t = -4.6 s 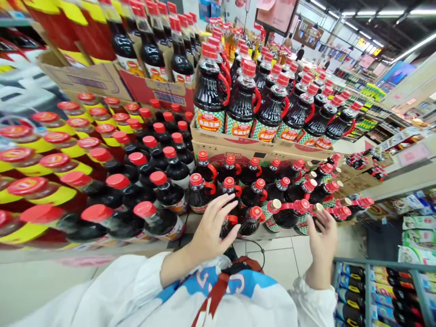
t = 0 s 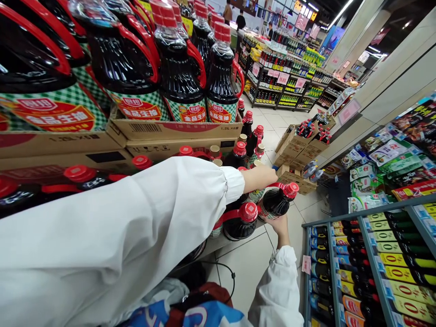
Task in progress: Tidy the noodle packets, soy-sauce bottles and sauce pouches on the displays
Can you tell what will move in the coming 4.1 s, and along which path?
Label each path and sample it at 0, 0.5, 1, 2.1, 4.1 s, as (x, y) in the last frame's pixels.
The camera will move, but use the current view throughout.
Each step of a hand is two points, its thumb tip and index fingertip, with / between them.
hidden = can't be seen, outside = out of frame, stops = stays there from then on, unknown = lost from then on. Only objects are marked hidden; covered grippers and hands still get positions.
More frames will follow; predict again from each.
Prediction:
dark soy-sauce jug with red cap and handle: (276, 202) (277, 211) (272, 204) (266, 204) (266, 204)
dark soy-sauce jug with red cap and handle: (240, 223) (240, 223) (240, 223) (239, 221) (108, 307)
left hand: (263, 184)/(269, 182) (270, 184)/(273, 188) (268, 176)/(272, 180) (226, 221)/(223, 208) unknown

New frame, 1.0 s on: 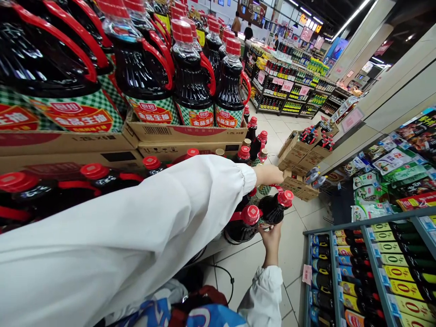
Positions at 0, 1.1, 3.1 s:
dark soy-sauce jug with red cap and handle: (241, 226) (240, 224) (114, 300)
left hand: (270, 181)/(274, 185) (226, 224)/(224, 211) unknown
right hand: (258, 224)/(274, 214) (237, 215)/(255, 204) (37, 312)/(84, 253)

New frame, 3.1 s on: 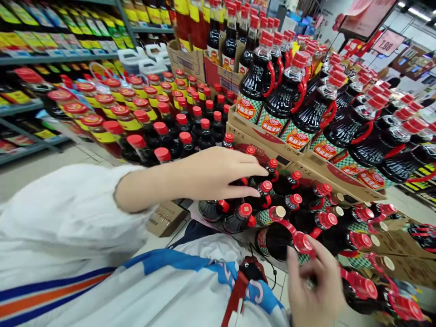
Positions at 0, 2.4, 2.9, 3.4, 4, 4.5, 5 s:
dark soy-sauce jug with red cap and handle: (46, 98) (44, 99) (24, 122) outside (163, 190) (179, 185) (156, 177)
left hand: (258, 196)/(264, 182) (36, 70)/(35, 76) unknown

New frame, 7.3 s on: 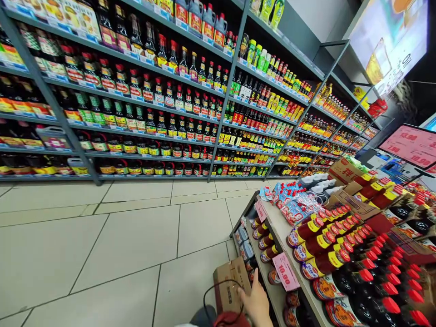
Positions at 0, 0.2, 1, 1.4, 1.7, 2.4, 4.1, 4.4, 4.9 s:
blue sauce pouch with red spout: (268, 193) (268, 193) (268, 193) (268, 193) (268, 193) (265, 192) (253, 177) (257, 178) (268, 186)
right hand: (242, 289)/(251, 266) (243, 257)/(248, 250) (289, 193)/(292, 199) (286, 224)/(289, 236) (269, 206)/(270, 217) (232, 226)/(229, 241) (278, 193)/(276, 198) (280, 191)/(281, 200) (287, 193)/(284, 201)

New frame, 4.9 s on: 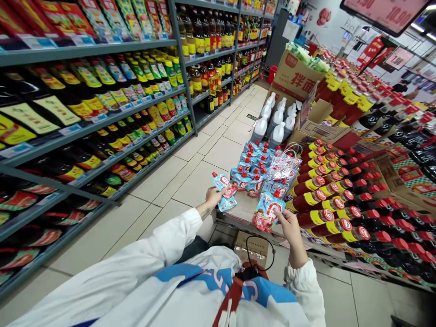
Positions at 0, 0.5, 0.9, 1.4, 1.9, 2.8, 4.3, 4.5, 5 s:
blue sauce pouch with red spout: (224, 184) (216, 185) (259, 193) (256, 193) (257, 192) (253, 192) stops
blue sauce pouch with red spout: (227, 203) (228, 205) (260, 205) (258, 203) (250, 197) hidden hidden hidden hidden
blue sauce pouch with red spout: (268, 212) (276, 217) (284, 224) (286, 225) (273, 221) (256, 209) (241, 200) (238, 200) (235, 194)
left hand: (227, 189)/(223, 192) (219, 191)/(219, 195) (256, 197)/(252, 198) (254, 194)/(251, 198) (250, 194)/(247, 199) (227, 186)/(223, 188) (234, 203)/(235, 206) (231, 201)/(231, 200) (226, 195)/(226, 195)
right hand: (275, 209)/(273, 216) (287, 216)/(284, 223) (298, 225)/(292, 230) (298, 226)/(293, 231) (284, 221)/(280, 228) (265, 206)/(260, 211) (242, 210)/(244, 208) (238, 207)/(242, 207) (258, 200)/(262, 195)

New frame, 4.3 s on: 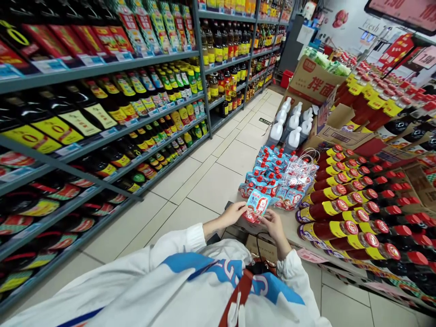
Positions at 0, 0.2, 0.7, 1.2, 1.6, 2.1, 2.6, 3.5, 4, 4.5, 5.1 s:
blue sauce pouch with red spout: (267, 197) (267, 197) (267, 197) (267, 197) (267, 202) (267, 203) (267, 209) (262, 205) stops
blue sauce pouch with red spout: (256, 205) (252, 205) (248, 198) (247, 192) (245, 192) (248, 198) (248, 197) (250, 188) stops
left hand: (249, 208)/(250, 211) (246, 205)/(245, 204) (241, 199)/(241, 199) (239, 197)/(238, 199) (236, 195)/(235, 196) (244, 199)/(242, 197) (244, 199)/(242, 197) (249, 204)/(253, 206) (251, 203)/(255, 203) (240, 193)/(239, 188) (242, 192)/(244, 196)
right hand: (258, 216)/(260, 213) (253, 212)/(257, 212) (273, 206)/(277, 201) (277, 201)/(277, 201) (269, 212)/(273, 197) (276, 204)/(264, 197) (273, 207)/(271, 206) (272, 197)/(273, 199) (271, 214)/(273, 210) (266, 210)/(266, 212) (266, 209)/(268, 215)

